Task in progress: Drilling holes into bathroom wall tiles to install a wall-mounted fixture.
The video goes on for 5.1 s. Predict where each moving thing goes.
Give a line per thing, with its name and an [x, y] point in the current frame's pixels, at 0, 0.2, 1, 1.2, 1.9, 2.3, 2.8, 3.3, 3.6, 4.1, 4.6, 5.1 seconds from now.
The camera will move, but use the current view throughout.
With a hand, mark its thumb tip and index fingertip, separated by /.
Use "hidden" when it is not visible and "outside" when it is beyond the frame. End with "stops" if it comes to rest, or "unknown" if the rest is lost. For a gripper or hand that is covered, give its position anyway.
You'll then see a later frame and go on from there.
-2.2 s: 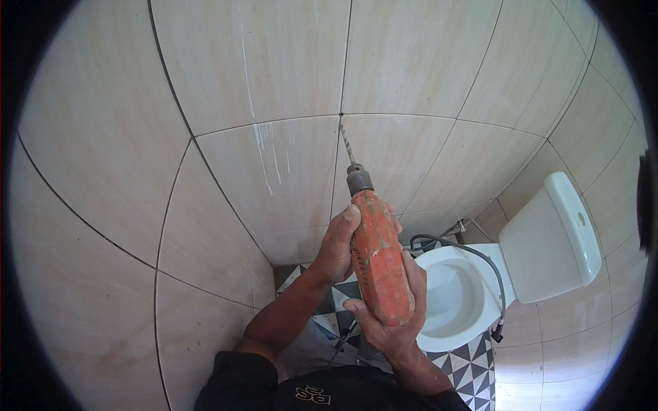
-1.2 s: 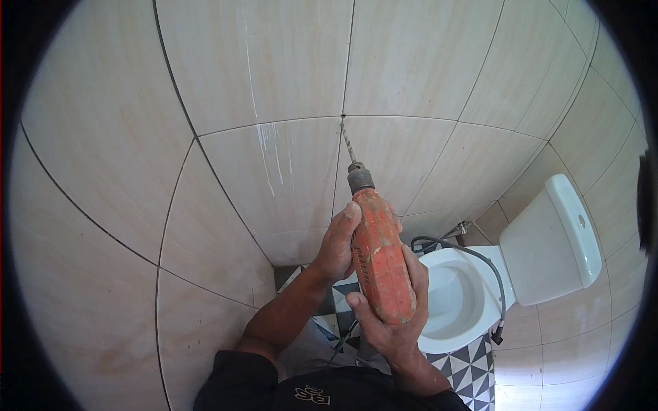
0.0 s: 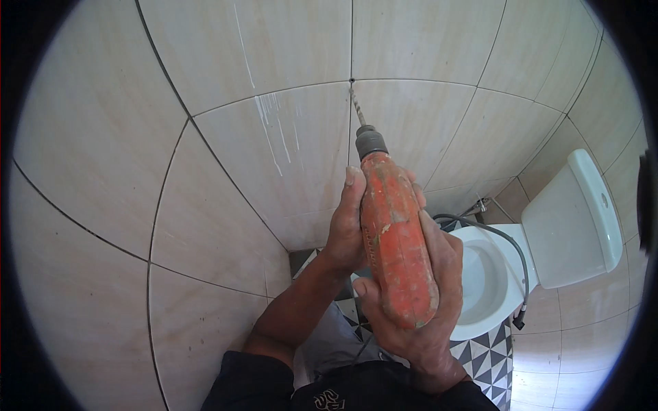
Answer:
worn orange corded drill: [394, 231] [396, 230] [392, 231] [390, 231] [393, 225] [393, 224] [382, 225] [378, 226] [377, 224] [379, 226] [387, 225] [389, 225]
left hand: [341, 166]/[408, 175] [342, 166]/[409, 175] [340, 164]/[408, 173] [338, 164]/[408, 173] [329, 159]/[410, 160] [330, 160]/[409, 158] [327, 161]/[405, 163] [326, 162]/[403, 164] [326, 161]/[403, 161] [325, 160]/[404, 162] [329, 156]/[409, 159] [331, 157]/[406, 161]
right hand: [360, 285]/[429, 213] [362, 285]/[430, 213] [360, 285]/[425, 210] [357, 286]/[419, 211] [365, 279]/[423, 205] [367, 279]/[422, 203] [362, 280]/[416, 206] [360, 280]/[412, 206] [361, 280]/[411, 204] [363, 280]/[412, 205] [372, 275]/[420, 200] [374, 278]/[419, 204]

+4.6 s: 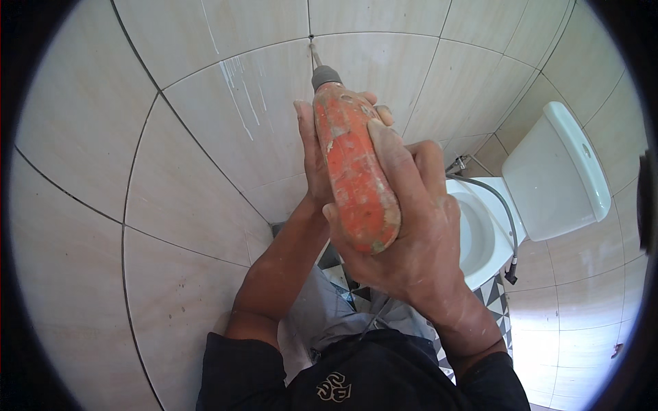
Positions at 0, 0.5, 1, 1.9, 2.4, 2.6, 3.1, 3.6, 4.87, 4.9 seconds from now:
worn orange corded drill: [353, 160] [354, 161] [360, 160] [366, 158] [367, 158] [368, 157] [377, 154] [388, 150] [375, 158] [375, 157]
left hand: [290, 105]/[368, 98] [291, 106]/[366, 100] [292, 104]/[371, 98] [298, 102]/[370, 103] [298, 101]/[370, 100] [299, 100]/[371, 99] [306, 93]/[375, 103] [316, 88]/[378, 100] [305, 98]/[373, 101] [304, 98]/[372, 101]
right hand: [342, 212]/[380, 126] [345, 217]/[379, 128] [344, 209]/[381, 126] [343, 212]/[387, 129] [346, 211]/[389, 131] [347, 211]/[387, 131] [352, 205]/[396, 131] [364, 201]/[404, 128] [355, 207]/[393, 132] [354, 208]/[393, 133]

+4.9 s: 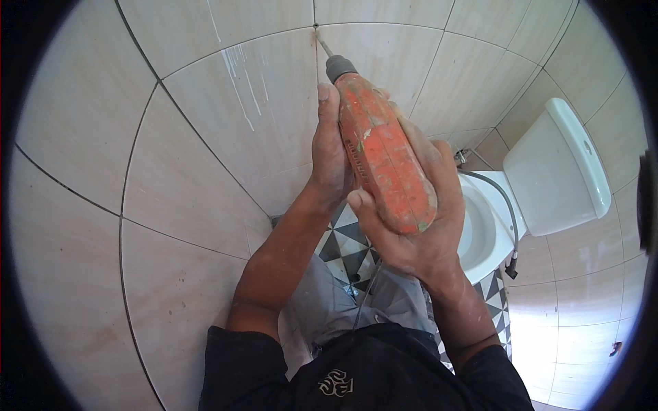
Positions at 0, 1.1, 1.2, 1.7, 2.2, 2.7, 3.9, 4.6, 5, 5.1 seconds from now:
worn orange corded drill: [381, 146] [382, 147] [378, 147] [367, 149] [356, 144] [362, 146] [352, 137] [349, 136] [347, 129] [346, 128]
left hand: [308, 86]/[378, 90] [320, 79]/[380, 94] [324, 76]/[381, 93] [327, 70]/[374, 93] [317, 65]/[368, 90] [327, 72]/[362, 96] [324, 65]/[355, 89] [315, 61]/[358, 82] [321, 59]/[351, 82] [321, 59]/[352, 82]
right hand: [361, 197]/[401, 121] [361, 199]/[400, 117] [360, 200]/[399, 115] [355, 203]/[393, 116] [342, 197]/[381, 110] [339, 200]/[383, 113] [331, 189]/[374, 108] [333, 185]/[374, 105] [334, 180]/[372, 101] [332, 178]/[370, 102]

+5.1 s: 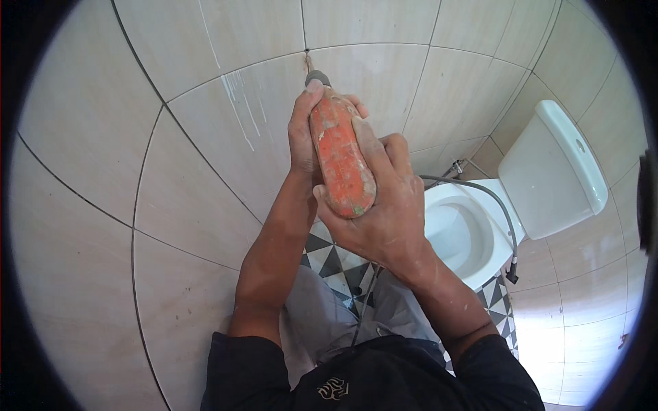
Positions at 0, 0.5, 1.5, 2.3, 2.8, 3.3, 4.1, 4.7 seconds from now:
worn orange corded drill: [339, 148] [336, 149] [340, 182] [304, 293] [294, 304] [316, 318] [311, 300] [312, 297]
left hand: [315, 84]/[344, 104] [308, 86]/[345, 104] [311, 112]/[360, 136] [303, 251]/[301, 258] [304, 285]/[300, 293] [311, 361]/[303, 358] [316, 296]/[307, 294] [325, 283]/[319, 284]
right hand: [328, 195]/[360, 123] [325, 199]/[359, 127] [325, 244]/[373, 167] [385, 303]/[386, 295] [359, 286]/[357, 282] [359, 279]/[358, 275] [356, 317]/[354, 308] [367, 314]/[367, 306]

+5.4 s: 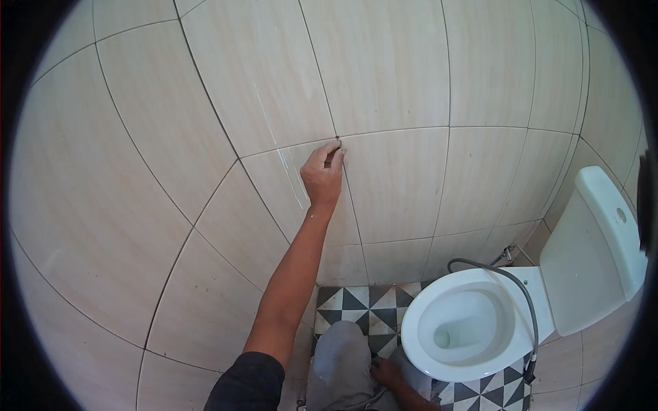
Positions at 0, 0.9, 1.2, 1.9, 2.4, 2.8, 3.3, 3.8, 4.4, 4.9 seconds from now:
left hand: [341, 151]/[336, 145] [338, 149]/[332, 145] [337, 144]/[332, 145] [335, 143]/[331, 145] [342, 138]/[334, 140] [334, 150]/[334, 145] [329, 151]/[329, 127] [359, 330]/[356, 320] [352, 363]/[348, 359] [343, 360]/[338, 360]
right hand: [369, 367]/[371, 363] [366, 364]/[371, 361] [366, 363]/[371, 360] [367, 361]/[372, 357] [369, 359]/[374, 355] [369, 363]/[375, 357] [392, 385]/[396, 380] outside [429, 409]/[437, 401] outside

